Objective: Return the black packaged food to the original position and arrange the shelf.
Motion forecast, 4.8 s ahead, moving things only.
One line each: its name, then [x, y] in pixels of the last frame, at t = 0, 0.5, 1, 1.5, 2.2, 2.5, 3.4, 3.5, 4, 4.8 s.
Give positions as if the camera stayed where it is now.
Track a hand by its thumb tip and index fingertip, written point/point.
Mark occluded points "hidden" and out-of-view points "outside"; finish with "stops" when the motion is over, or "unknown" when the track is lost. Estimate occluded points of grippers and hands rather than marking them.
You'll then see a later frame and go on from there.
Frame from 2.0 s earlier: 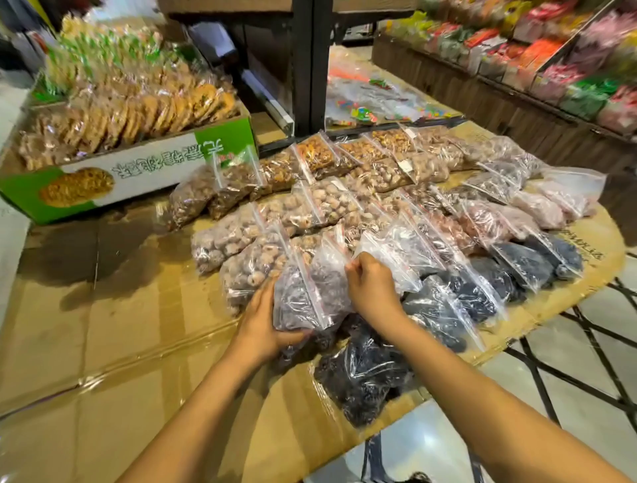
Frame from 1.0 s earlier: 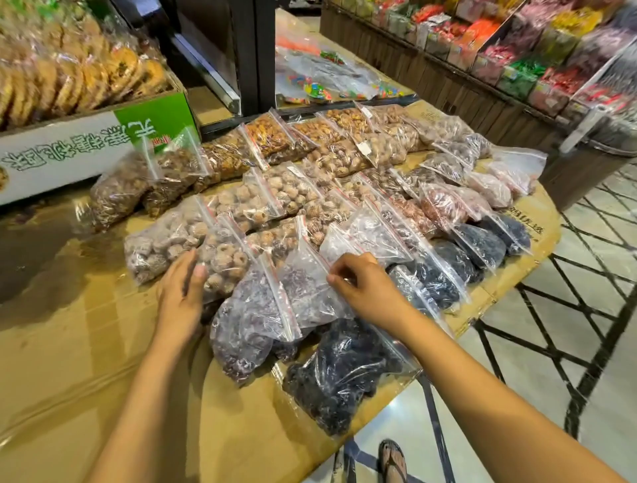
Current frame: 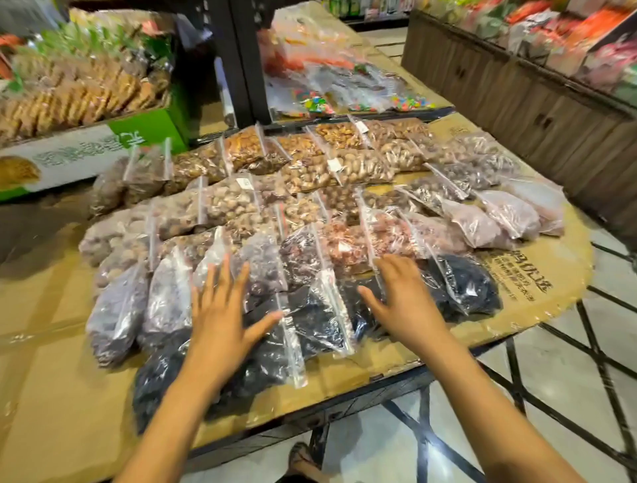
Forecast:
bag of pale pink dried fruit: [538, 202] [538, 202] [538, 202] [538, 202] [536, 209] [514, 219] [517, 219] [516, 222] [519, 220] [534, 215]
bag of pale pink dried fruit: [510, 214] [510, 214] [510, 214] [510, 214] [510, 214] [515, 213] [513, 187] [507, 193] [520, 204] [500, 220]
bag of black dried fruit: [470, 286] [462, 283] [458, 284] [450, 285] [458, 297] stops
bag of black dried fruit: [428, 291] [417, 293] [399, 294] [397, 301] [392, 317] stops
left hand: [282, 312]/[247, 259] [439, 318]/[407, 253] [456, 308]/[405, 253] [450, 318]/[413, 266] [556, 227]/[506, 180] [538, 222]/[489, 193] [546, 185]/[538, 206] [535, 197]/[529, 205] [509, 248]/[468, 195] [509, 242]/[461, 197]
right hand: [360, 285]/[373, 263] [452, 281]/[475, 267] [490, 305]/[466, 251] [475, 306]/[467, 252] [565, 195]/[563, 173] [561, 215]/[526, 185] [561, 223]/[524, 190] [567, 225]/[523, 191] [551, 215]/[506, 169] [540, 230]/[497, 197]

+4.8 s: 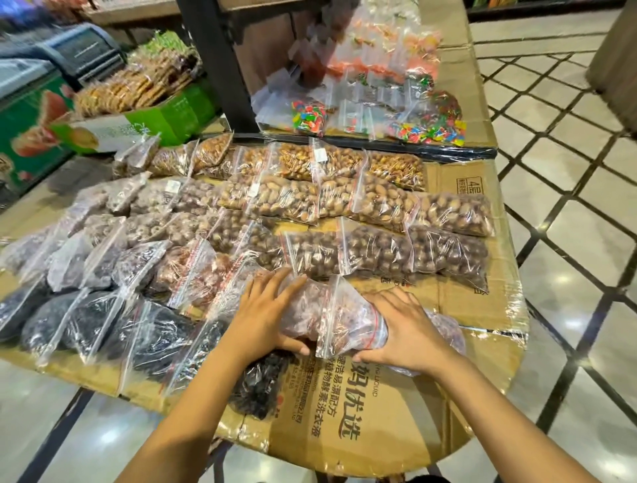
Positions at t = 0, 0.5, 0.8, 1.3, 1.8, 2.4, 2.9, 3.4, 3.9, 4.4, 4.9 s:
frosted bag of purple dried plums: [22, 251] [22, 251] [22, 251] [22, 251] [22, 251] [22, 251] [22, 251] [22, 251] [27, 247] [43, 256] [55, 254]
bag of pale pink dried fruit: [350, 321] [370, 323] stops
bag of black dried fruit: [254, 380] [254, 380] [254, 380] [254, 380] [254, 380] [248, 361] [254, 354] [228, 350] [226, 370] stops
bag of black dried fruit: [199, 354] [199, 354] [199, 354] [199, 354] [199, 354] [195, 348] [192, 349] [167, 351] stops
left hand: [312, 352]/[303, 273] [221, 282]/[197, 247] [195, 262]/[188, 248] [190, 264]/[178, 273] [197, 263]/[198, 269] [153, 343]/[172, 290] [156, 386]/[175, 316] [91, 377]/[116, 299] outside/[27, 225] [21, 281]/[26, 233] [36, 277]/[38, 231]
right hand: [350, 360]/[362, 292] [259, 318]/[284, 252] [215, 289]/[246, 243] [216, 260]/[238, 276] [205, 250]/[238, 255] [173, 356]/[228, 331] [183, 372]/[257, 340] [155, 354]/[219, 335] [30, 257]/[68, 246] [42, 240]/[59, 241] [34, 251]/[41, 256]

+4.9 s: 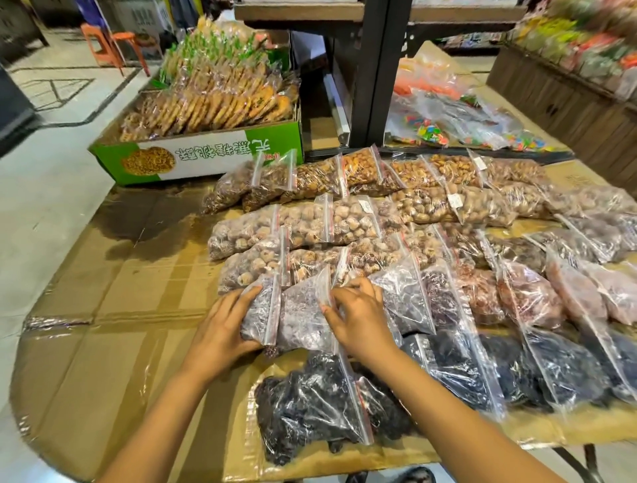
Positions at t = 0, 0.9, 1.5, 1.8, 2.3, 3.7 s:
frosted bag of purple dried plums: [259, 314] [242, 318] stops
left hand: [267, 349]/[260, 285] [323, 342]/[297, 263] [386, 317]/[360, 260] [385, 322]/[372, 258] [349, 458]/[352, 370] [336, 446]/[306, 384]
right hand: [318, 307]/[328, 311] [377, 288]/[378, 284] [403, 306]/[413, 314] [411, 307]/[426, 294] [408, 364]/[428, 357] [424, 370]/[433, 354]

